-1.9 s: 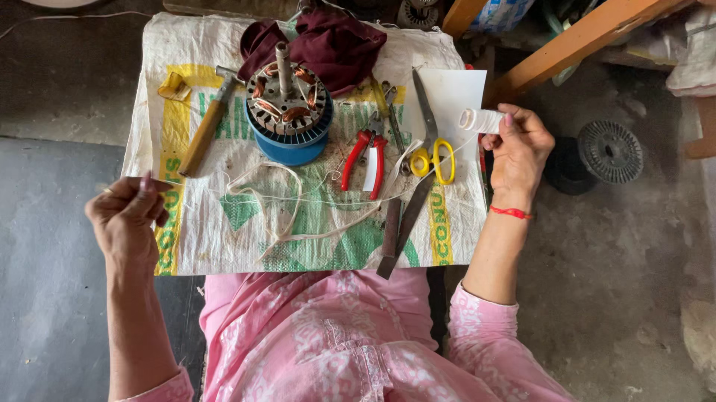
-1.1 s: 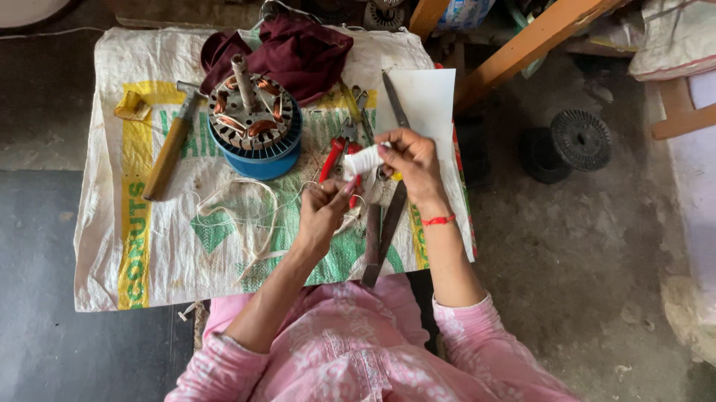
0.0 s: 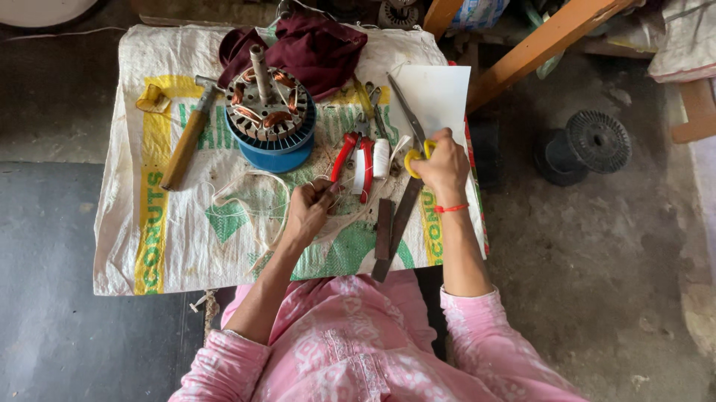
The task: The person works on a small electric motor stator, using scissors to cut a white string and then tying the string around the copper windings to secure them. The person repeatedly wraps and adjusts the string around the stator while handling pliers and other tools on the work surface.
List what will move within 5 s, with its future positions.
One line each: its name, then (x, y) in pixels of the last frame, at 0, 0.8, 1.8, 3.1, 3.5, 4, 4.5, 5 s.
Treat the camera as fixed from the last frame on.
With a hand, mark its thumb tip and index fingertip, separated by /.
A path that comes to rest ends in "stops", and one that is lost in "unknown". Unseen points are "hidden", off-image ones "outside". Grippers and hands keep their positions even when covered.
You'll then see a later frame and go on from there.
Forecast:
yellow-handled scissors: (416, 134) (427, 185) (389, 213) (390, 207) (391, 204) (393, 203) (398, 204) (405, 198)
thin white string: (339, 193) (337, 178) (344, 164) (340, 176) (340, 176) (342, 175) (320, 166) (364, 171)
left hand: (334, 186)/(339, 189) (331, 175)/(337, 180) (340, 166)/(345, 168) (332, 177)/(337, 182) (331, 179)/(337, 184) (333, 182)/(338, 187) (320, 185)/(324, 171) (382, 161)/(382, 141)
right hand: (413, 164)/(437, 140) (422, 230)/(425, 197) (411, 233)/(383, 239) (401, 224)/(397, 229) (404, 223)/(399, 225) (402, 226)/(395, 220) (407, 228)/(395, 220) (412, 225)/(398, 219)

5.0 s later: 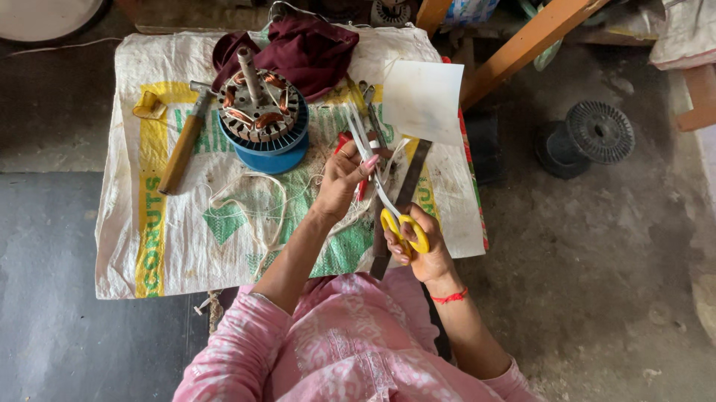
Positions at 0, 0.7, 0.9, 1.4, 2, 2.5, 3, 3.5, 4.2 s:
white thread spool: (374, 150) hidden hidden hidden hidden hidden hidden (366, 163) (366, 163)
yellow-handled scissors: (384, 195) (384, 188) (382, 187) (384, 182) (388, 184) (387, 188) (388, 187) (375, 180) (380, 181)
thin white string: (358, 173) (319, 189) stops
left hand: (374, 163)/(375, 143) (369, 161)/(374, 170) (364, 169)/(368, 174) (366, 169)/(369, 173) (359, 175)/(366, 171) (357, 172)/(363, 169) (359, 174)/(363, 171) (367, 177)/(371, 175) (376, 180)/(374, 171)
right hand: (406, 224)/(393, 219) (402, 219)/(392, 218) (404, 215)/(391, 216) (406, 205)/(401, 212) (411, 206)/(397, 209) (411, 216)/(401, 217) (412, 215)/(409, 222) (368, 231)/(404, 210) (371, 225)/(402, 213)

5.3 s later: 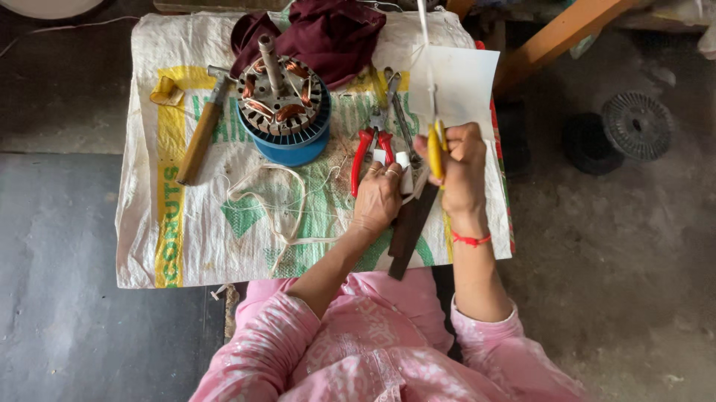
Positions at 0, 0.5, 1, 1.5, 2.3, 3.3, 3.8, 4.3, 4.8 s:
yellow-handled scissors: (433, 112) (433, 116) (425, 143) stops
thin white string: (338, 179) (355, 167) (309, 183) (297, 187) (318, 156) (341, 137) (332, 152) (366, 113) (318, 114)
left hand: (392, 179)/(398, 170) (359, 152)/(370, 152) (110, 170)/(165, 178) (5, 197)/(89, 198) (63, 171)/(65, 151) (274, 126)/(275, 142) (107, 53)/(114, 66) (339, 111)/(345, 62) (8, 110)/outside
right hand: (422, 143)/(444, 140) (429, 146)/(448, 131) (359, 170)/(354, 160) (324, 168)/(321, 155) (378, 125)/(377, 120) (423, 145)/(419, 139) (522, 89)/(525, 87) (385, 115)/(384, 127) (562, 91)/(578, 97)

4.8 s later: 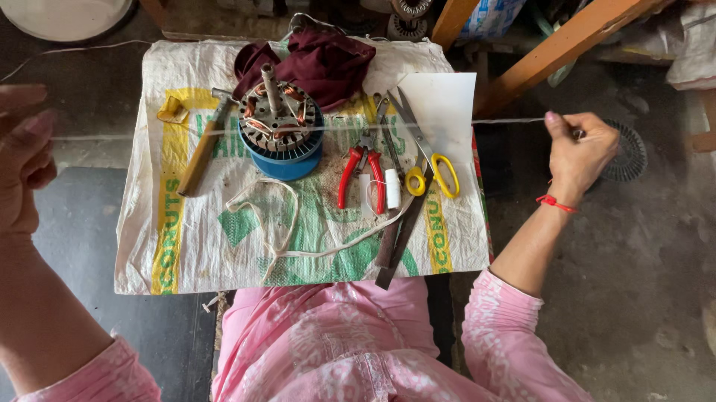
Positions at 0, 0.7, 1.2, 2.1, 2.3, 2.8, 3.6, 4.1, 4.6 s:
thin white string: (324, 130) (355, 186) (377, 180) (368, 190) (357, 192) (349, 190) (365, 185) (343, 189) (316, 198)
left hand: (56, 122)/(44, 104) (349, 207)/(329, 146) (372, 186)/(376, 172) (355, 210)/(356, 213) (348, 204)/(353, 206) (346, 198)/(352, 209) (347, 199)/(351, 208) (348, 199)/(354, 208) (238, 185)/(239, 183)
right hand: (547, 112)/(562, 117) (450, 155)/(353, 103) (397, 200)/(330, 136) (426, 159)/(428, 119) (368, 195)/(364, 179) (353, 181)/(352, 186) (381, 134)/(380, 137) (358, 191)/(357, 185) (366, 198)/(368, 202)

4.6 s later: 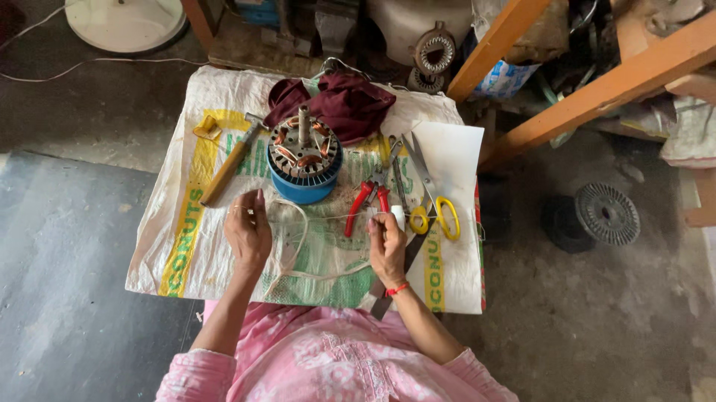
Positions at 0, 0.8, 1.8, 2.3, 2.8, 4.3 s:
thin white string: (327, 217) (323, 208) (329, 208) (349, 207) (362, 207) (352, 205)
motor stator on blue base: (305, 157) (305, 157) (305, 157) (304, 151) (306, 153) (333, 158)
left hand: (259, 196)/(259, 195) (262, 179)/(261, 186) (269, 182)/(266, 183) (261, 160)/(265, 146) (269, 156)/(280, 148) (335, 213)/(337, 208)

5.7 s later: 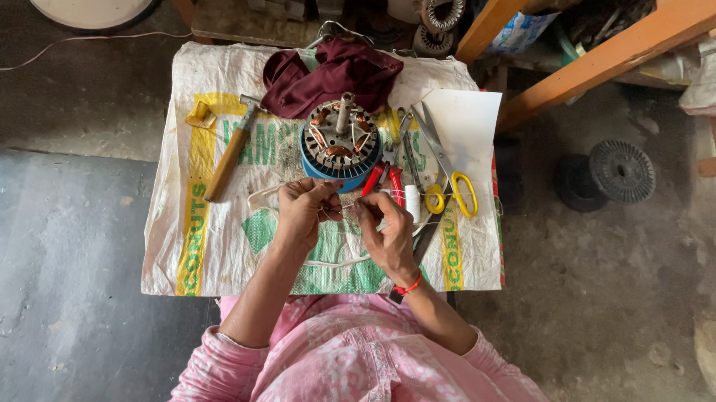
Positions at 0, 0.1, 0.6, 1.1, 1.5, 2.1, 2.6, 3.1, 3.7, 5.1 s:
thin white string: (348, 205) (348, 205) (349, 204) (350, 170) (340, 166) (330, 166) (331, 164) (332, 166) (328, 183) (338, 168)
left hand: (334, 183)/(337, 186) (334, 183)/(336, 185) (335, 179)/(335, 184) (336, 170)/(336, 178) (336, 167)/(335, 172) (333, 167)/(318, 173) (333, 163)/(318, 167) (335, 167)/(320, 164) (337, 202)/(329, 187) (318, 194)/(318, 184)
right hand: (360, 207)/(359, 207) (360, 207)/(361, 208) (360, 209)/(360, 211) (362, 172)/(362, 172) (351, 144)/(340, 130) (338, 154)/(328, 142) (342, 156)/(328, 144) (347, 155)/(328, 143) (346, 144)/(322, 123) (356, 161)/(362, 168)

